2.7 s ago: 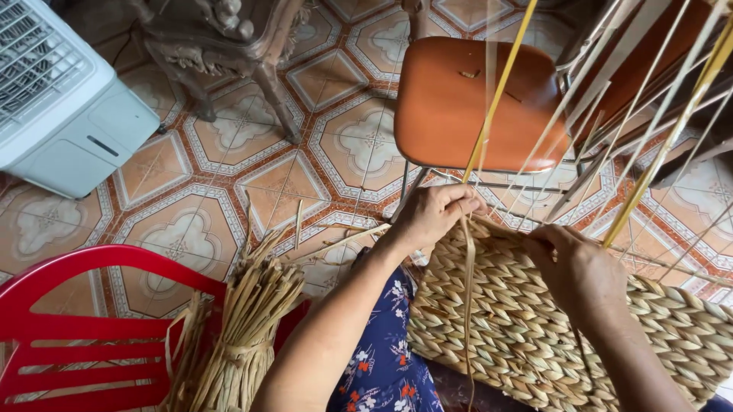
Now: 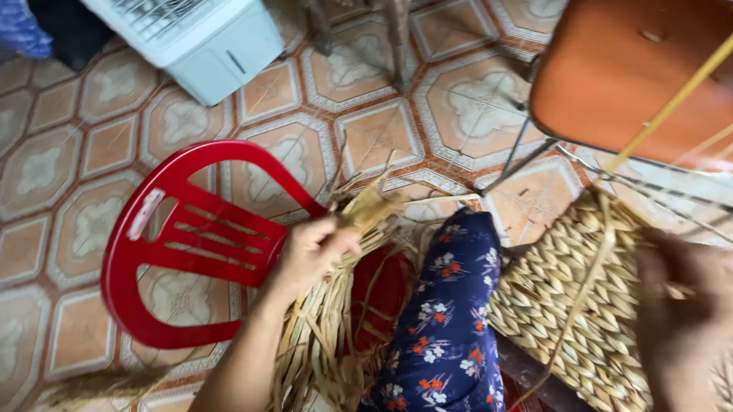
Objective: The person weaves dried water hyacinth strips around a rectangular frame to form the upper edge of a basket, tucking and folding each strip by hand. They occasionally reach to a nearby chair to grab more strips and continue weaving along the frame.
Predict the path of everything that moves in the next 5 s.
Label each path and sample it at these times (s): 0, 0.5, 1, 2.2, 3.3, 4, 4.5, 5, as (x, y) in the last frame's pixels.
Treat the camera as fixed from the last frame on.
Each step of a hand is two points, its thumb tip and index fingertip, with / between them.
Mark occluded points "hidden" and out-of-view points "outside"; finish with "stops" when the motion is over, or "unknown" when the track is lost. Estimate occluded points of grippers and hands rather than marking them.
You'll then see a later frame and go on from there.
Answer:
woven basket on yellow rectangular frame: (601, 303) (644, 338) (657, 337) (658, 344) (652, 338) (645, 336) (653, 342) (651, 340)
dried water hyacinth strip: (364, 215) hidden hidden outside (630, 346) (643, 342) (685, 314) outside
left hand: (349, 232)/(354, 233) (347, 243)/(336, 240) (598, 207)/(609, 195) (620, 203)/(612, 194) (615, 218)/(617, 217) (619, 203)/(622, 186) (640, 239)/(638, 232) (630, 212)/(633, 205)

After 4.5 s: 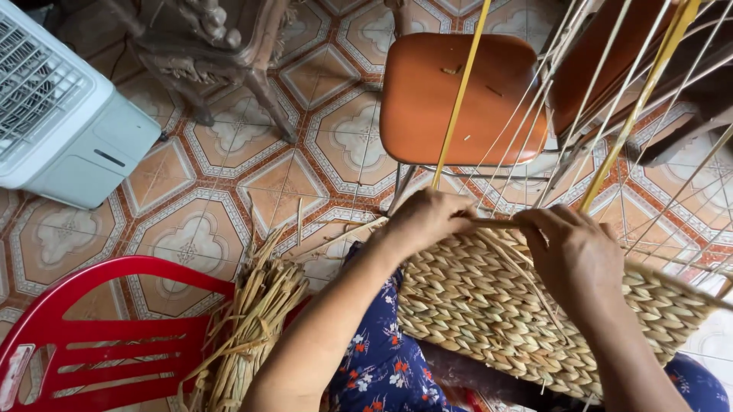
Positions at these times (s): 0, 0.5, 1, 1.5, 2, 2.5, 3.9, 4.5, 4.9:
dried water hyacinth strip: (521, 275) (605, 181) (573, 270) (602, 268) (568, 242) (599, 270) (533, 244) (648, 165) (613, 252)
left hand: (475, 225)/(473, 220) (463, 205)/(465, 199) (478, 217)/(485, 211) (479, 211)/(473, 196) (491, 224)/(493, 217) (480, 214)/(485, 206) (487, 213)/(484, 206) (490, 215)/(492, 212) (500, 224)/(502, 220)
right hand: (522, 231)/(522, 218) (502, 205)/(492, 206) (527, 249)/(541, 237) (496, 272)/(513, 255) (539, 234)/(544, 214) (533, 210)/(522, 213) (536, 267)/(539, 252) (519, 221)/(521, 214) (546, 244)/(561, 224)

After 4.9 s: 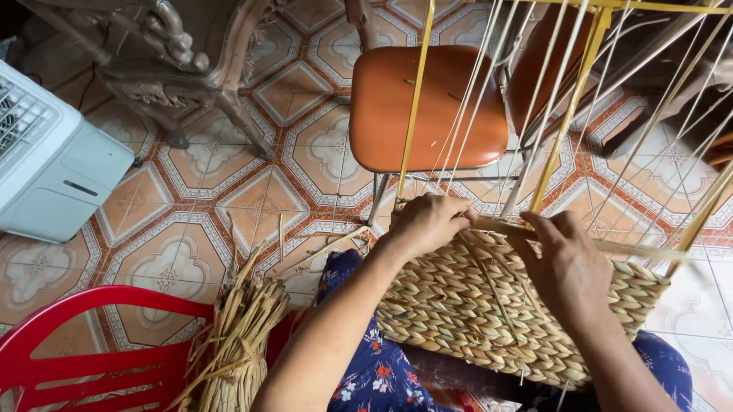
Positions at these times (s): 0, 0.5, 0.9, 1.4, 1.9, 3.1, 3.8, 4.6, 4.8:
dried water hyacinth strip: (573, 243) (580, 257) (560, 245) (576, 228) (532, 245) (609, 181) (597, 251) (600, 267) (596, 267)
left hand: (469, 223)/(470, 220) (461, 212)/(459, 204) (490, 231)/(489, 229) (476, 219)/(484, 213) (489, 228)/(498, 224) (496, 231)/(489, 224) (495, 229)/(497, 228) (505, 228)/(501, 215) (506, 223)/(499, 219)
right hand: (511, 239)/(524, 219) (510, 260)/(536, 242) (527, 246)/(527, 231) (511, 220)/(510, 206) (524, 251)/(540, 232) (528, 237)/(529, 235) (556, 254)/(568, 225) (502, 284)/(522, 263) (534, 273)/(537, 259)

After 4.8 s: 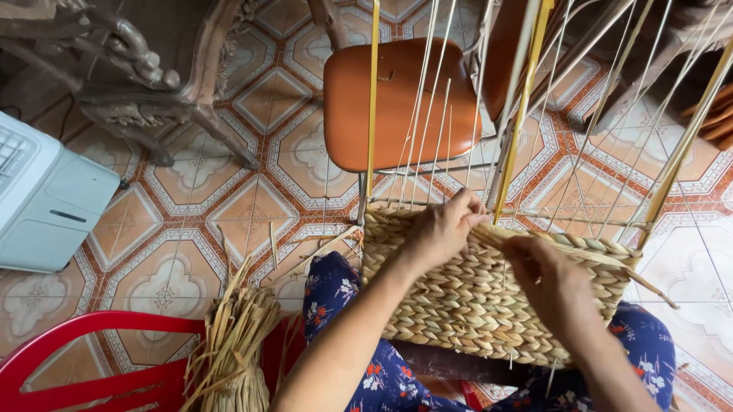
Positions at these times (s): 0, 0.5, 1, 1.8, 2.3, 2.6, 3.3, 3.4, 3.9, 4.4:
dried water hyacinth strip: (561, 248) (532, 225) (574, 297) (581, 304) (578, 310) (575, 316) (601, 324) stops
left hand: (480, 210)/(474, 207) (492, 227)/(488, 221) (473, 232)/(476, 229) (480, 219)/(478, 213) (487, 225)/(493, 206) (489, 222)/(489, 213) (479, 218)/(474, 213) (480, 216)/(475, 212) (468, 215)/(468, 208) (387, 197)/(382, 193)
right hand: (509, 258)/(511, 243) (542, 225)/(558, 221) (489, 228)/(486, 217) (497, 225)/(503, 215) (504, 217)/(519, 219) (509, 224)/(518, 224) (503, 220)/(513, 217) (516, 218)/(520, 220) (530, 231)/(534, 221) (581, 222)/(586, 221)

